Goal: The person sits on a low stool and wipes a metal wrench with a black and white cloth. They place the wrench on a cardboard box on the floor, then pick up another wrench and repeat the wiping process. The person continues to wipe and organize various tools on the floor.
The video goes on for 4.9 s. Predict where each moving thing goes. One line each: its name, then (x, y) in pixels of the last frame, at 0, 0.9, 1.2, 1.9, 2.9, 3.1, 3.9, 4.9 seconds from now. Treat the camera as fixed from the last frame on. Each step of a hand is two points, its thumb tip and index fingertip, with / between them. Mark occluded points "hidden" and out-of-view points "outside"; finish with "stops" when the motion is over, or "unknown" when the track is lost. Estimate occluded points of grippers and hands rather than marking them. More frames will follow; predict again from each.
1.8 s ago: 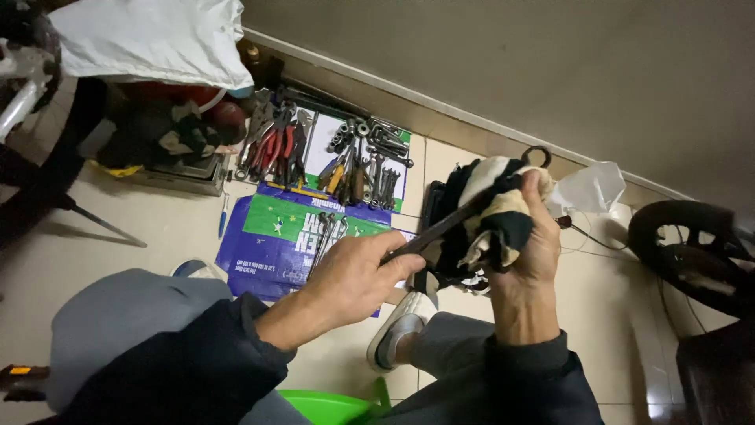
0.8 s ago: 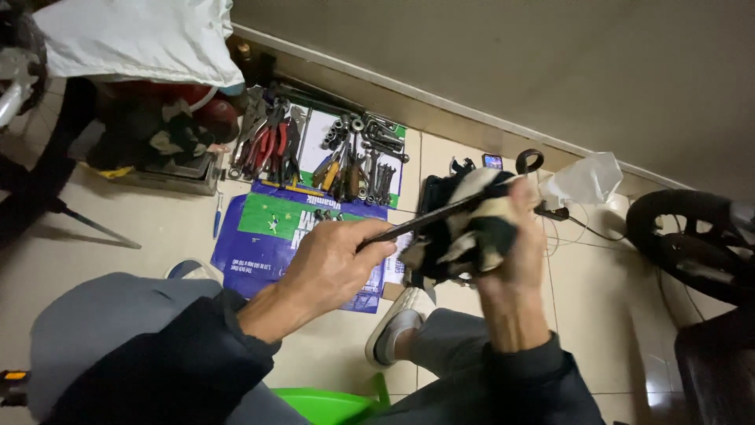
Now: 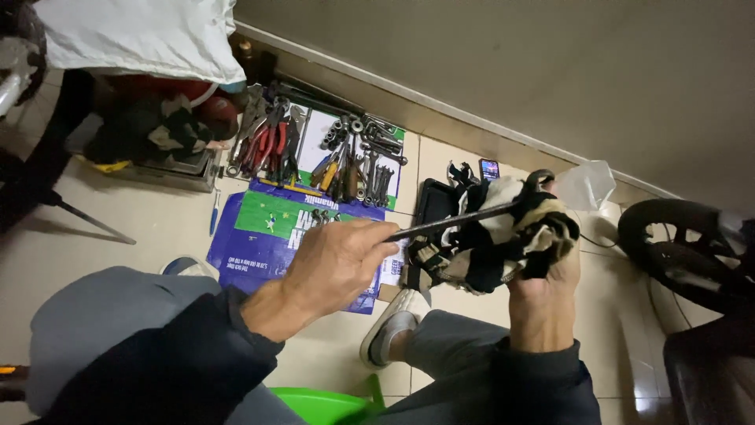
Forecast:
black and white wiping cloth: (507, 238) (460, 233) (436, 241) (427, 225) (452, 242) (418, 231) (425, 231) (468, 214)
long dark offset ring wrench: (436, 226) (442, 224) (452, 209) (415, 229) (416, 196) (424, 200) (438, 194) (441, 225)
left hand: (389, 244)/(404, 237) (389, 255)/(404, 243) (387, 258)/(400, 238) (407, 226)/(426, 211) (397, 234)/(392, 244) (402, 238)/(398, 240) (405, 247)/(409, 250) (411, 265)/(416, 265)
right hand: (560, 182)/(516, 178) (485, 199)/(479, 200) (432, 216)/(431, 218) (421, 246)/(424, 251) (480, 189)/(455, 200) (424, 211)/(409, 210) (417, 204)/(421, 201) (484, 170)/(484, 173)

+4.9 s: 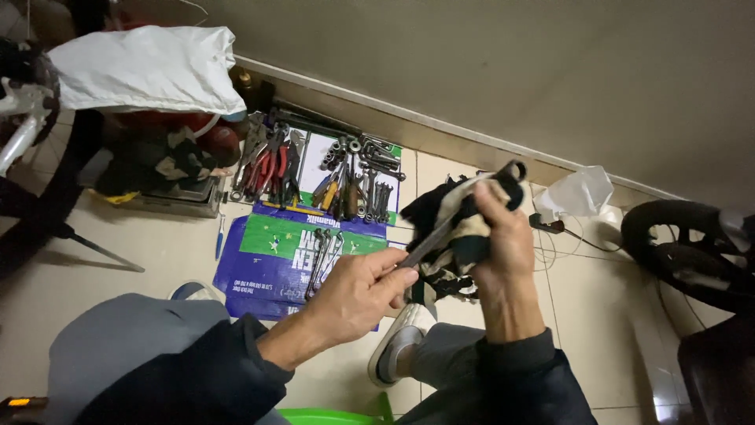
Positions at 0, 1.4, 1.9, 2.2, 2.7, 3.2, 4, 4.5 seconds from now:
black and white wiping cloth: (462, 224) (460, 225) (460, 232) (483, 228) (500, 206) (487, 214) (477, 220) (481, 206)
long dark offset ring wrench: (436, 236) (436, 240) (437, 255) (421, 234) (428, 251) (420, 253) (408, 245) (420, 243)
left hand: (410, 275)/(415, 276) (406, 278)/(411, 279) (414, 283)/(426, 294) (405, 265)/(416, 247) (407, 278)/(417, 260) (396, 276)/(409, 283) (383, 262)/(385, 277) (394, 268)/(403, 273)
right hand: (474, 183)/(475, 185) (484, 188)/(484, 192) (489, 203)/(488, 210) (525, 188)/(503, 204) (482, 207)/(485, 188) (480, 220)/(474, 207) (465, 233)/(469, 224) (462, 213)/(464, 195)

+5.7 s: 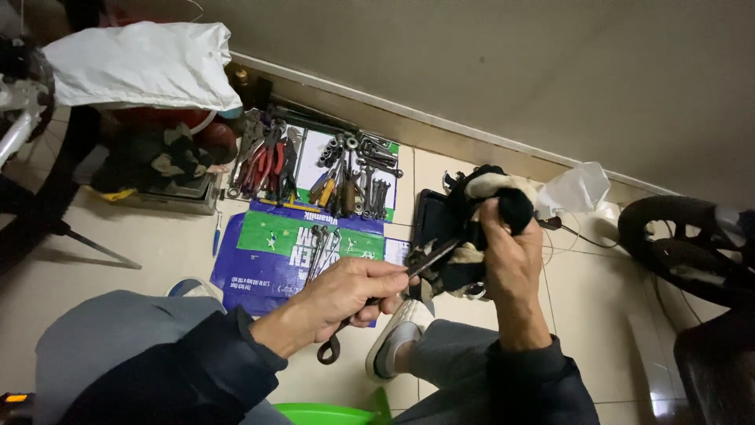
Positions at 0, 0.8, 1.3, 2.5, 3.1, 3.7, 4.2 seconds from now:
black and white wiping cloth: (493, 215) (485, 224) (493, 251) (509, 215) (459, 220) (443, 212) (470, 201)
long dark offset ring wrench: (415, 269) (411, 272) (396, 247) (391, 239) (394, 256) (381, 251) (386, 247)
left hand: (402, 275)/(414, 272) (397, 283)/(405, 271) (377, 256)/(391, 246) (376, 255)/(381, 245) (385, 270)/(393, 256) (376, 264)/(387, 249) (377, 259)/(386, 246)
right hand: (488, 188)/(473, 205) (485, 183)/(472, 202) (473, 210)/(473, 226) (522, 211)/(500, 198) (442, 197)/(446, 214) (420, 213)/(427, 196) (458, 205)/(463, 212)

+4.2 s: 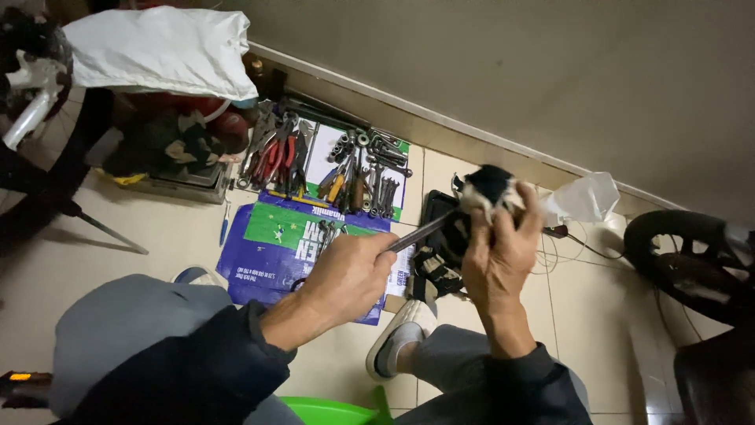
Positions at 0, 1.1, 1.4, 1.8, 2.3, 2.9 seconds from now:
black and white wiping cloth: (486, 203) (453, 261) (471, 223) (471, 224) (455, 266) (423, 338)
long dark offset ring wrench: (399, 244) (389, 245) (396, 251) (404, 256) (391, 251) (377, 218)
left hand: (390, 256)/(399, 244) (374, 257)/(390, 240) (387, 261)/(401, 247) (396, 268)/(408, 254) (378, 253)/(395, 244) (365, 227)/(381, 181)
right hand: (474, 206)/(479, 214) (453, 206)/(453, 208) (461, 218)/(475, 218) (472, 197)/(472, 215) (436, 239)/(457, 239) (396, 287)/(395, 292)

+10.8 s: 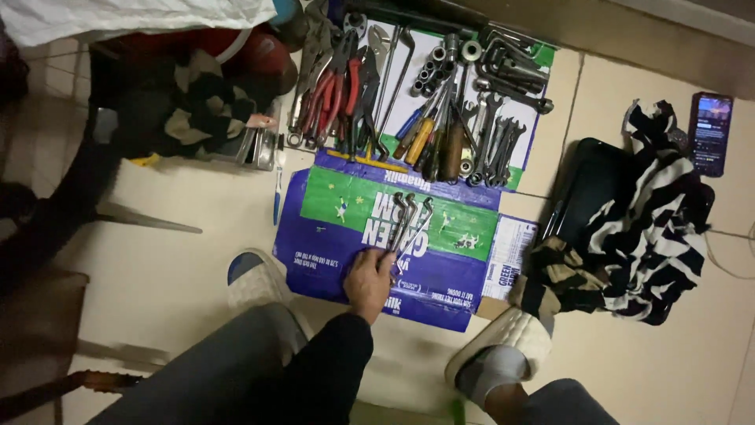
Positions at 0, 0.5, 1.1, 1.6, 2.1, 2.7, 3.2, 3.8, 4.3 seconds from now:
shiny silver ring wrench: (396, 228) (397, 222) (428, 193) outside outside outside outside outside outside
left hand: (394, 257)/(382, 258) (394, 248)/(384, 248) (419, 226)/(422, 219) outside outside outside outside outside outside

